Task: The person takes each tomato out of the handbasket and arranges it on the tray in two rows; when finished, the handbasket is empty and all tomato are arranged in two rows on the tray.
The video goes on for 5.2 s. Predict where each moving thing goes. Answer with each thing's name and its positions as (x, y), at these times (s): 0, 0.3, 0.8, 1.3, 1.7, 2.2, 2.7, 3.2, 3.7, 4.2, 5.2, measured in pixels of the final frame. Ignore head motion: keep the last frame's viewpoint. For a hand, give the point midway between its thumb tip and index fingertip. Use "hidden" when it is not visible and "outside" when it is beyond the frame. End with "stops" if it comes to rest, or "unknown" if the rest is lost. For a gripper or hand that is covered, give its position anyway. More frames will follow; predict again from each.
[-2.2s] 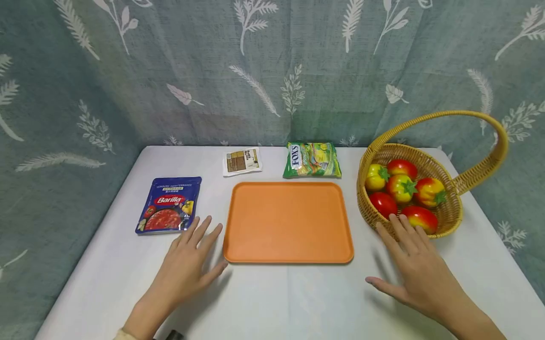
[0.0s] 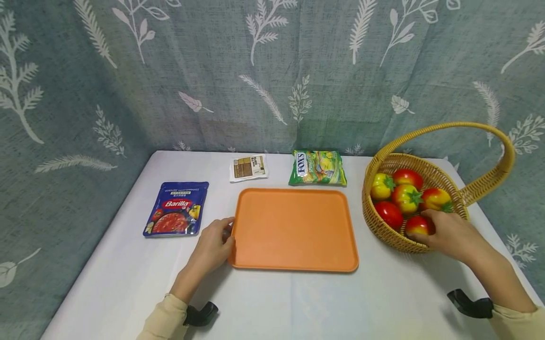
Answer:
red tomato: (420, 227) (418, 227) (420, 228) (426, 221) (426, 217) (418, 214) (404, 212) (388, 210) (370, 208) (353, 203) (331, 197)
right hand: (408, 225) (407, 224) (407, 226) (411, 218) (414, 216) (406, 214) (393, 212) (374, 210) (357, 207) (340, 202) (318, 196)

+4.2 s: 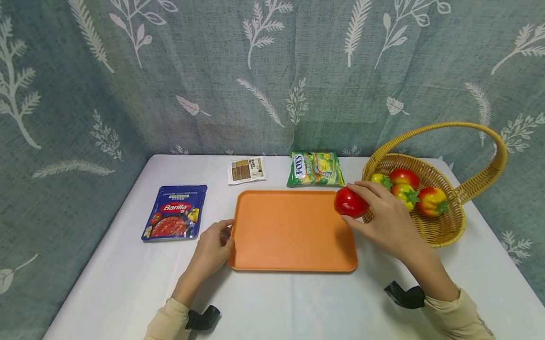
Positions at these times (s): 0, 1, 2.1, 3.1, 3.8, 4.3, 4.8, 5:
red tomato: (351, 203) (330, 198) (322, 201) stops
right hand: (338, 202) (317, 197) (309, 199) (314, 199) (336, 203) (355, 204) (377, 205) (378, 205)

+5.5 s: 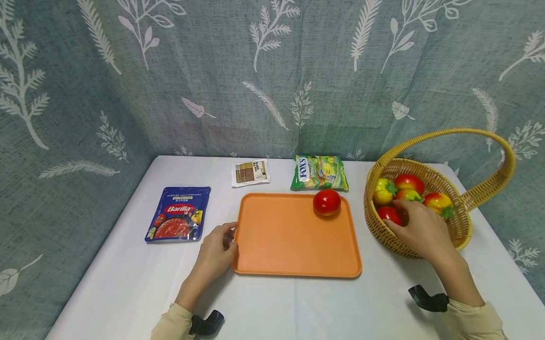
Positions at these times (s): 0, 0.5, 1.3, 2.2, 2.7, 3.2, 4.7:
red tomato: (390, 217) (390, 217) (390, 215) (401, 207) (396, 211) (388, 214) (357, 220)
right hand: (380, 212) (378, 214) (378, 214) (390, 206) (385, 210) (376, 214) (344, 220)

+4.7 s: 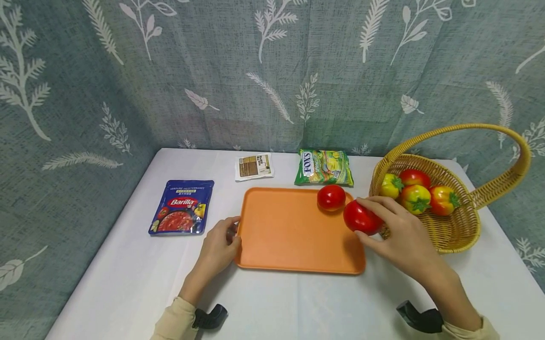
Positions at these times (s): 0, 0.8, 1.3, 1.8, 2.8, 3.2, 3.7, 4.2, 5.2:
red tomato: (363, 217) (350, 219) (342, 214) (330, 209) (312, 199) (306, 198) (297, 198) stops
right hand: (349, 217) (338, 219) (328, 216) (318, 211) (298, 199) (292, 196) (283, 197) (280, 198) (290, 199)

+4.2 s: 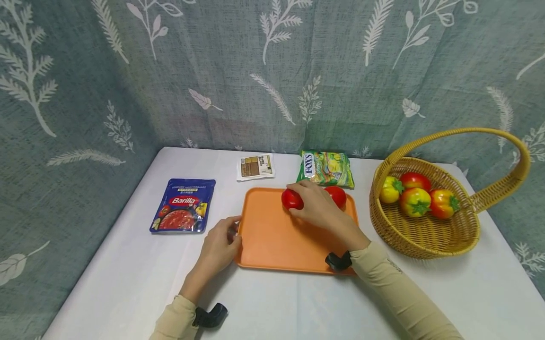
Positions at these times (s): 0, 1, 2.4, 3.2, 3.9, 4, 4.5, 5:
right hand: (281, 199) (292, 199) (342, 207) (369, 210) (388, 207) (389, 207) (395, 206) (395, 206)

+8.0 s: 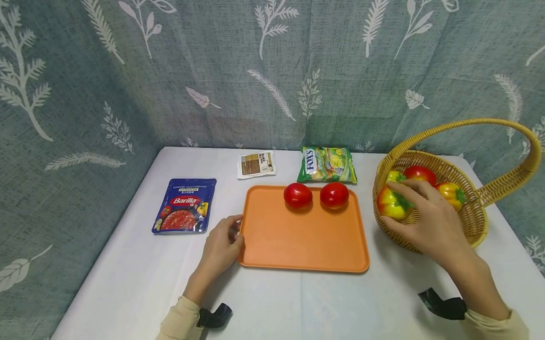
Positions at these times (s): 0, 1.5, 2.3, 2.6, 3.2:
yellow-red bell pepper: (394, 203) (322, 196) (278, 193) (266, 194) (257, 193)
right hand: (377, 203) (304, 198) (262, 194) (251, 194) (243, 193)

